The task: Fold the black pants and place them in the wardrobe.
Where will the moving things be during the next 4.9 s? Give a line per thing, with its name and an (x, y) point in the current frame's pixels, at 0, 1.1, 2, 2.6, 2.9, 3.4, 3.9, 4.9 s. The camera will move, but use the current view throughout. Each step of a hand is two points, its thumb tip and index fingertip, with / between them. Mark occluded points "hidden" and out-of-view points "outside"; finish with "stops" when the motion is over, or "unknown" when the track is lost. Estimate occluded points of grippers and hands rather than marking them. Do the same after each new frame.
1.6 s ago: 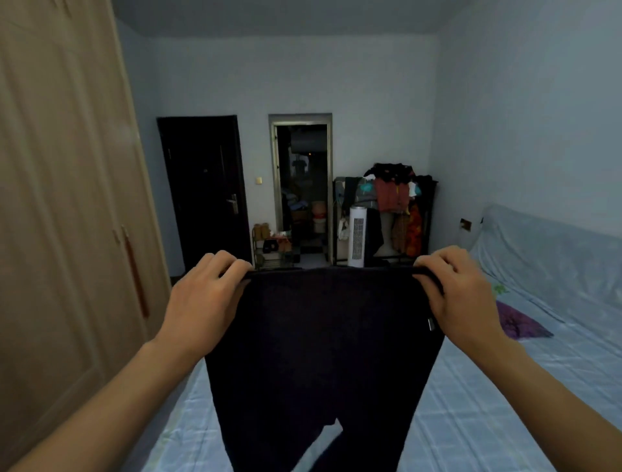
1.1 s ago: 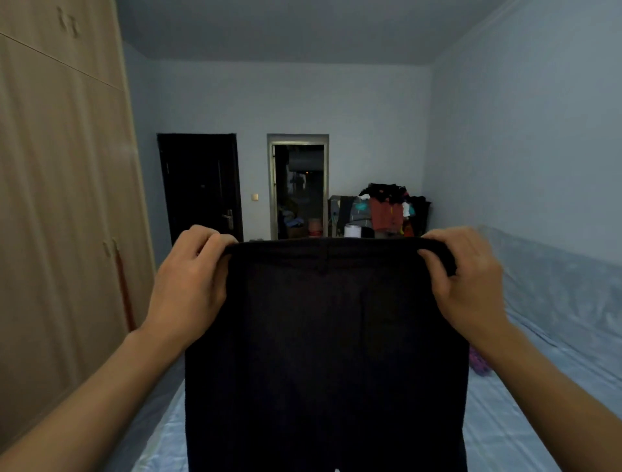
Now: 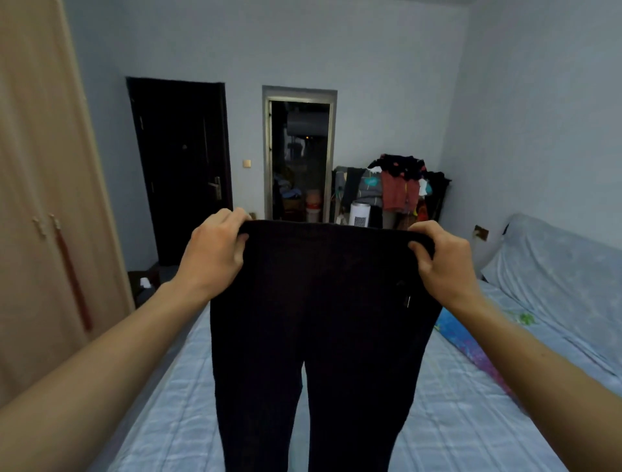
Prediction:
black pants: (316, 350) outside outside outside outside hidden hidden (279, 277)
left hand: (244, 237)/(247, 227) (391, 453)/(397, 452) (334, 448)/(322, 371) (381, 444)/(377, 413) outside/(398, 464) unknown
right hand: (413, 244)/(409, 233) (401, 434)/(400, 428) (417, 430)/(399, 406) (488, 421)/(475, 399) outside outside unknown

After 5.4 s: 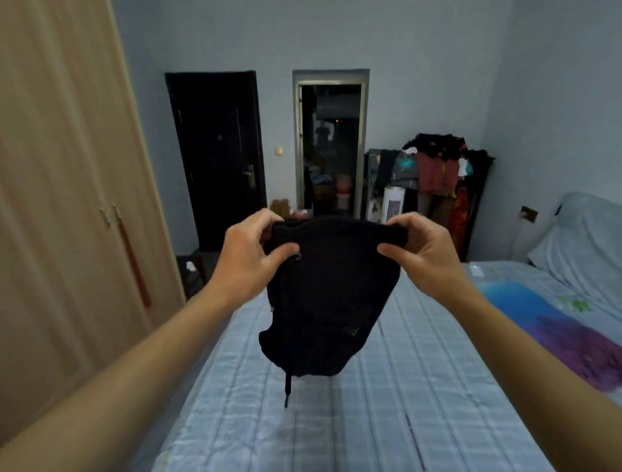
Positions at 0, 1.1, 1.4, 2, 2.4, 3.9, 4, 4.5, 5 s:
black pants: (326, 307) outside outside outside outside (318, 412) (317, 419) (317, 413) (318, 407)
left hand: (298, 249)/(287, 235) outside outside outside (293, 430)/(289, 432) (306, 329)/(307, 326) (307, 343)/(305, 343) (313, 362)/(310, 349) (308, 359)/(297, 349)
right hand: (378, 250)/(384, 232) outside outside outside/(348, 468) (341, 430)/(345, 425) (322, 334)/(323, 329) (322, 346)/(327, 343) (316, 366)/(319, 353) (321, 359)/(332, 350)

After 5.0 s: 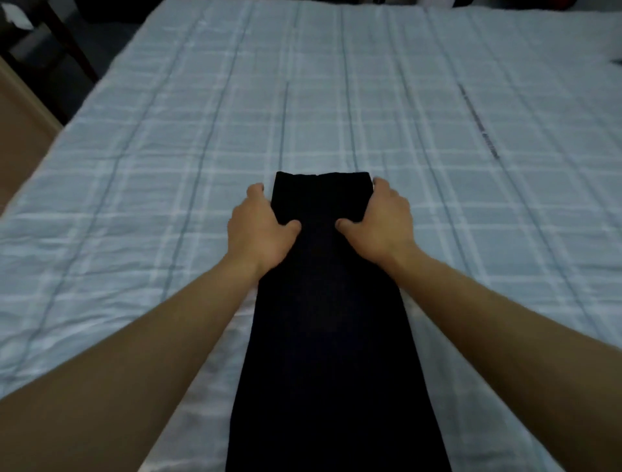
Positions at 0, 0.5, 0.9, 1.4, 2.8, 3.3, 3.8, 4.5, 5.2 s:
black pants: (332, 350) (330, 353) outside hidden hidden outside hidden hidden outside
left hand: (298, 221)/(266, 193) (305, 194)/(288, 169) (308, 310)/(288, 228) unknown
right hand: (339, 219)/(368, 194) (335, 204)/(335, 172) (414, 342)/(407, 270) unknown

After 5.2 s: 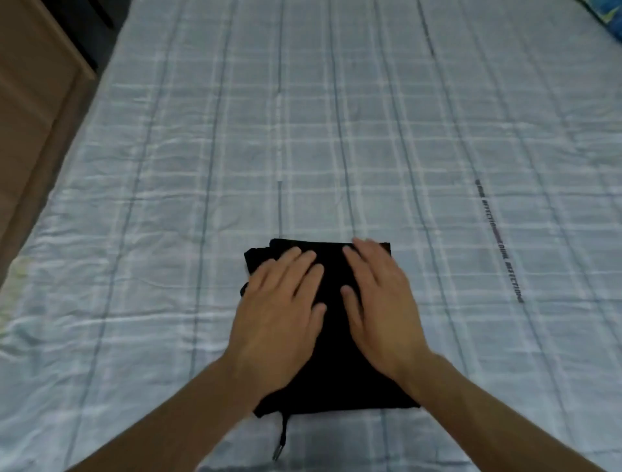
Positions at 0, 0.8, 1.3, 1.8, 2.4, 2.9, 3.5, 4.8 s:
black pants: (330, 329) (324, 319) (324, 319) (324, 323) (330, 324) (323, 318) (329, 339) (344, 337)
left hand: (317, 298)/(312, 267) (316, 311)/(310, 264) (319, 308)/(313, 259) (306, 399)/(314, 395) (313, 339)/(317, 292) (279, 419)/(300, 362) (279, 428)/(303, 399) (304, 331)/(318, 321)
right hand: (349, 283)/(352, 250) (332, 312)/(344, 269) (331, 312)/(342, 266) (346, 362)/(348, 312) (370, 344)/(375, 296) (365, 411)/(354, 349) (399, 406)/(369, 378) (377, 314)/(369, 303)

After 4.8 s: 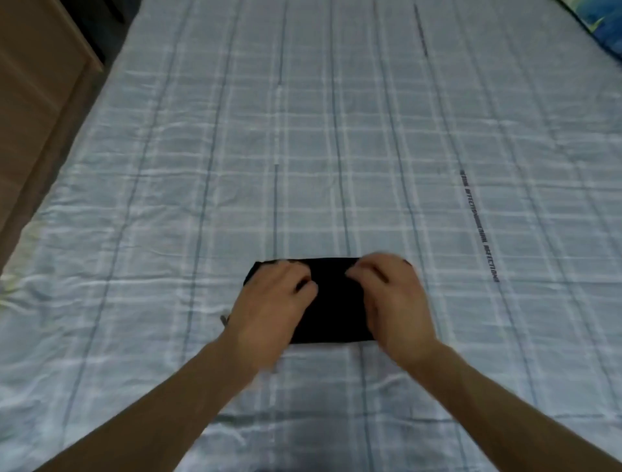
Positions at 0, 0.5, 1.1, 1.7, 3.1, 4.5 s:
black pants: (328, 300) (322, 294) (321, 295) (317, 276) hidden hidden
left hand: (292, 292)/(306, 285) (327, 333)/(314, 271) (300, 348)/(309, 278) (274, 331)/(304, 270) unknown
right hand: (360, 280)/(353, 271) (321, 306)/(335, 263) (331, 332)/(336, 273) (378, 311)/(350, 265) unknown

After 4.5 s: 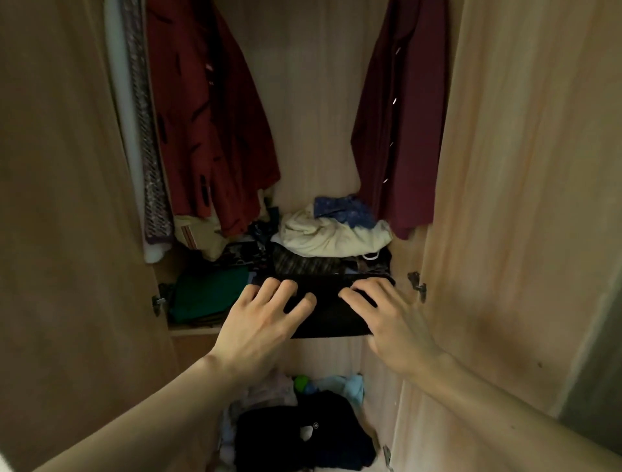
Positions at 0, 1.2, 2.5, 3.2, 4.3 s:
black pants: (323, 307) (298, 262) (299, 282) stops
left hand: (275, 328)/(300, 296) (262, 276)/(283, 258) (293, 288)/(290, 280) (288, 267)/(286, 256) (333, 304)/(322, 282)
right hand: (385, 327)/(349, 297) (327, 278)/(310, 258) (304, 280)/(308, 272) (300, 268)/(308, 261) (368, 297)/(378, 275)

